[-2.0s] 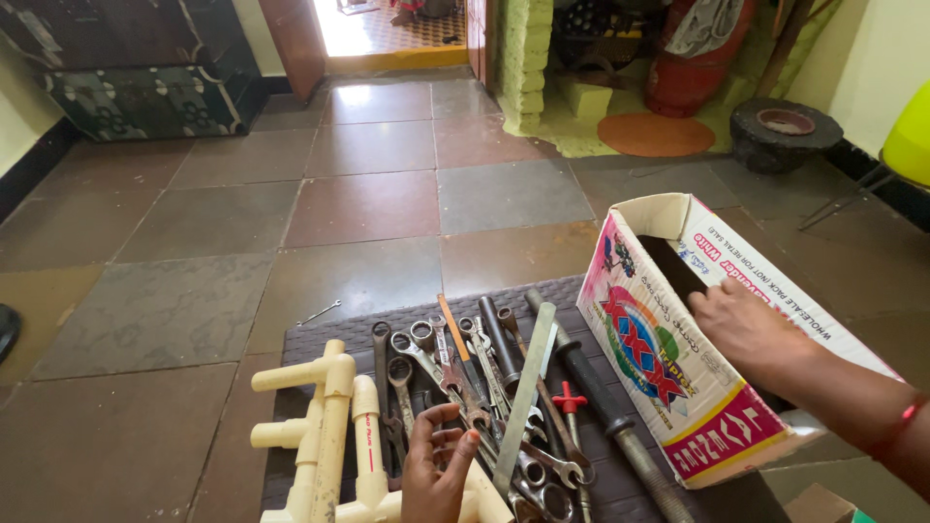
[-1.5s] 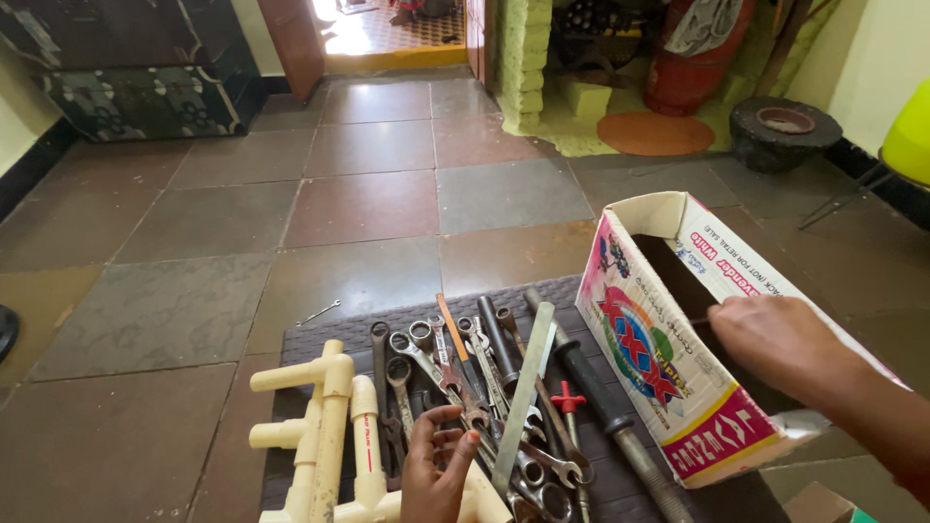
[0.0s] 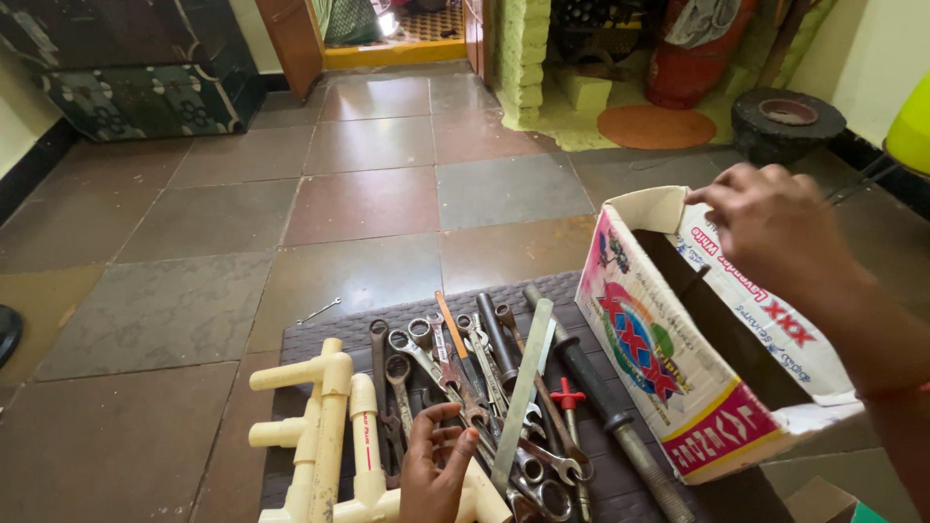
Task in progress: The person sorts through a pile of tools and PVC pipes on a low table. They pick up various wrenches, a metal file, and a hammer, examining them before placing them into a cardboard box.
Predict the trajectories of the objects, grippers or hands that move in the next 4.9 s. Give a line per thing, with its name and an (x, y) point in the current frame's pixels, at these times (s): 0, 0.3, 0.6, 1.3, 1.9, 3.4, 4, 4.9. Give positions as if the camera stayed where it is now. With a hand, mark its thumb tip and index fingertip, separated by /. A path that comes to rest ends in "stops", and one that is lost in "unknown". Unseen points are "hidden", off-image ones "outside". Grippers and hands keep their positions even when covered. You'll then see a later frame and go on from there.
cream PVC tee fitting: (481, 495) (481, 495) (481, 495) (481, 495) hidden (485, 488) (452, 453) (460, 465)
left hand: (473, 431)/(455, 411) (472, 431)/(455, 410) (467, 425)/(449, 404) (473, 444)/(455, 423) (516, 455)/(498, 438) (458, 502)/(469, 433) (473, 485)/(438, 398) (487, 505)/(468, 438)
right hand: (715, 220)/(701, 203) (732, 258)/(713, 238) (656, 348)/(646, 334) (555, 423)/(555, 393) (551, 429)/(553, 389) (550, 432)/(551, 393) (554, 424)/(560, 394) (537, 430)/(543, 406)

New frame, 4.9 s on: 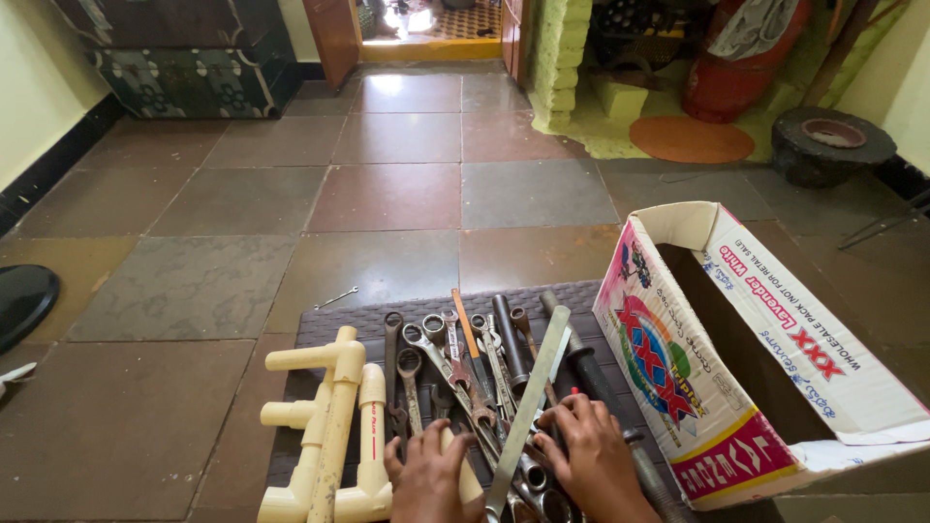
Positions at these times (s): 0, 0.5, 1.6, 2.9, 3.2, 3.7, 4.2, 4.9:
cream PVC tee fitting: (459, 468) (465, 487) (458, 448) (454, 447) (456, 442) (454, 455) (456, 464) (457, 464)
left hand: (483, 511)/(470, 441) outside/(485, 446) (519, 476)/(499, 438) (519, 476)/(492, 467) (514, 471)/(493, 456) (477, 452)/(461, 417) (458, 463)/(449, 431) (452, 485)/(437, 445)
right hand: (540, 440)/(548, 417) (540, 444)/(543, 417) (560, 429)/(556, 399) (579, 415)/(571, 400) (565, 425)/(561, 403) (539, 424)/(546, 389) (540, 452)/(545, 436) (525, 469)/(524, 440)

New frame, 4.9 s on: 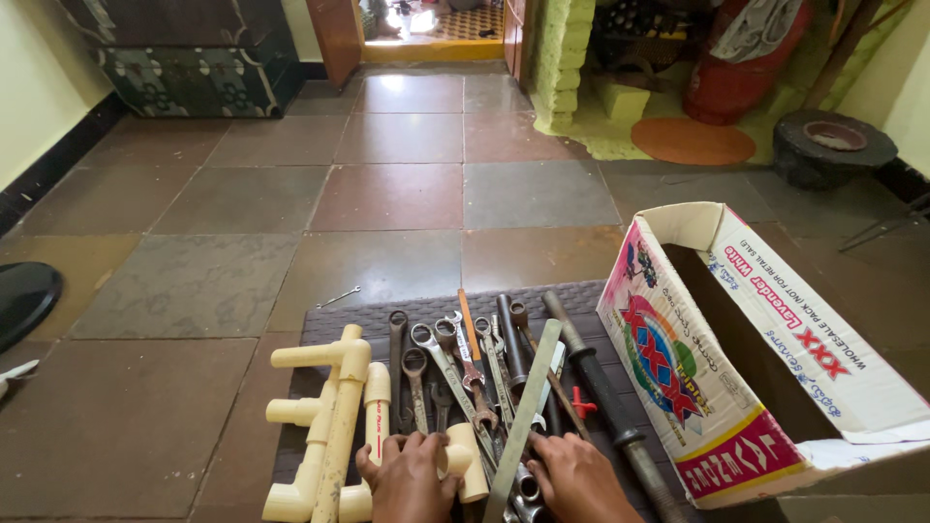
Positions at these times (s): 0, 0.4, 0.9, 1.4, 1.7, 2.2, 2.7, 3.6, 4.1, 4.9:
cream PVC tee fitting: (464, 461) (465, 462) (463, 462) (425, 416) (395, 419) (348, 404) (299, 422) (316, 400) (308, 394) (305, 394)
left hand: (458, 482)/(443, 441) (458, 484)/(445, 437) (458, 482)/(446, 440) (429, 434)/(402, 400) (395, 429)/(374, 399) (354, 418)/(326, 390) (302, 435)/(286, 401) (307, 395)/(284, 375) (316, 393)/(274, 376) (321, 395)/(263, 371)
right hand: (531, 465)/(529, 437) (547, 475)/(531, 448) (586, 430)/(574, 413) (558, 428)/(553, 404) (558, 422)/(556, 400) (553, 428)/(552, 410) (548, 430)/(549, 416) (549, 435)/(551, 418) stops

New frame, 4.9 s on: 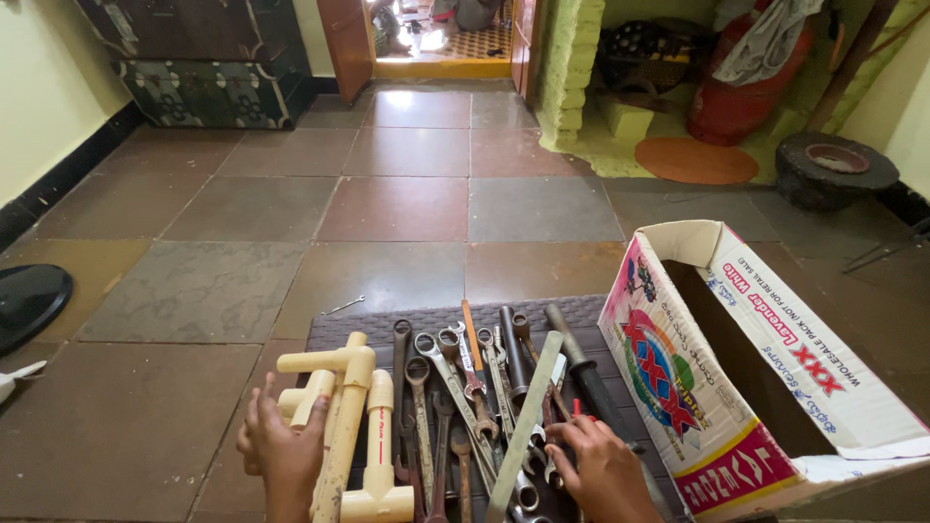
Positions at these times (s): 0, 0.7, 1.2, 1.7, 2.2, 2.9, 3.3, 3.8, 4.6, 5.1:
shiny double ring wrench: (509, 414) (509, 414) (509, 414) (508, 409) (523, 406) (559, 394) stops
left hand: (325, 401)/(270, 375) (503, 482)/(483, 478) outside/(480, 503) (498, 515)/(482, 495) outside/(479, 499) stops
right hand: (551, 450)/(554, 431) (544, 463)/(550, 446) (524, 496)/(535, 477) (521, 504)/(532, 475) (545, 485)/(551, 458) (610, 452)/(624, 442) (602, 463)/(624, 448) (555, 509)/(565, 496) (515, 515)/(527, 509) (546, 513)/(541, 490)

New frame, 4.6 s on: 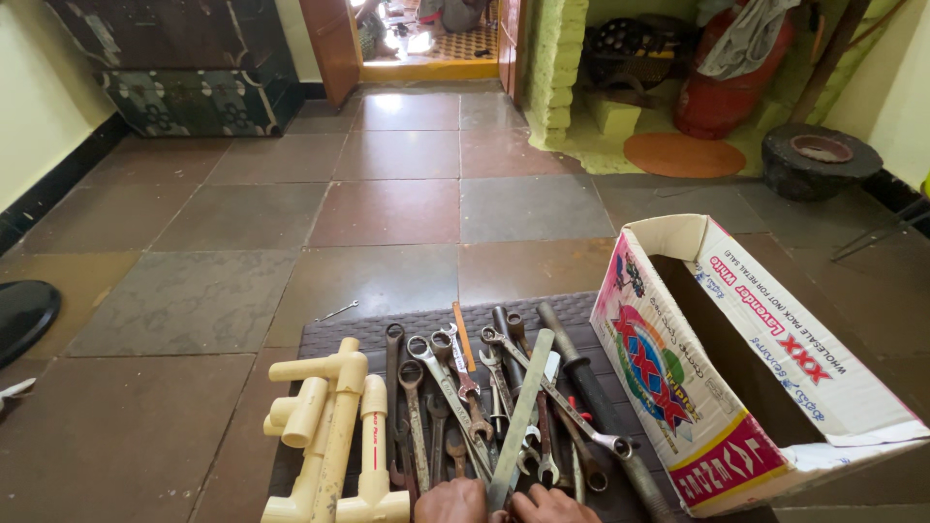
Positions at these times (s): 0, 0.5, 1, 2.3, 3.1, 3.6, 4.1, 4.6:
left hand: (499, 520)/(472, 503) (501, 521)/(472, 507) outside/(473, 504) (505, 520)/(482, 503) (505, 520)/(498, 515) (510, 517)/(499, 519) (509, 474)/(472, 428) (510, 473)/(473, 436)
right hand: (513, 516)/(525, 509) (543, 513)/(538, 490) (545, 518)/(549, 502) (517, 509)/(534, 512) outside/(535, 510) (521, 499)/(532, 495) (521, 500)/(532, 489) (525, 504)/(536, 497)

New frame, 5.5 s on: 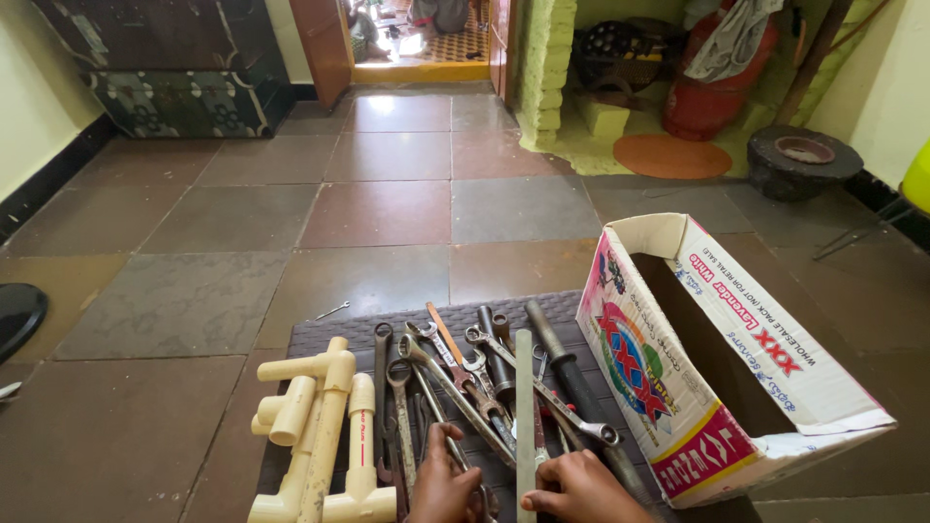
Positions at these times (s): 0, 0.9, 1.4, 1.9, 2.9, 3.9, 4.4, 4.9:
long flat metal file: (525, 424) (521, 423) (524, 418) (524, 417) (527, 419) (517, 435) (506, 439) (479, 448)
long steel ring wrench: (465, 408) (465, 408) (465, 408) (465, 408) (465, 408) (487, 412) stops
left hand: (475, 471)/(455, 434) (506, 488)/(495, 490) (513, 512)/(508, 508) (523, 517)/(500, 516) (531, 508)/(505, 515) (510, 517)/outside (489, 506)/(468, 522) (395, 494)/(383, 513)
right hand: (525, 503)/(548, 500) (520, 497)/(532, 501) (526, 486)/(525, 496) (527, 482)/(539, 498) (541, 496)/(537, 443) (563, 457)/(554, 452) (556, 465)/(550, 451) (549, 457)/(552, 451)

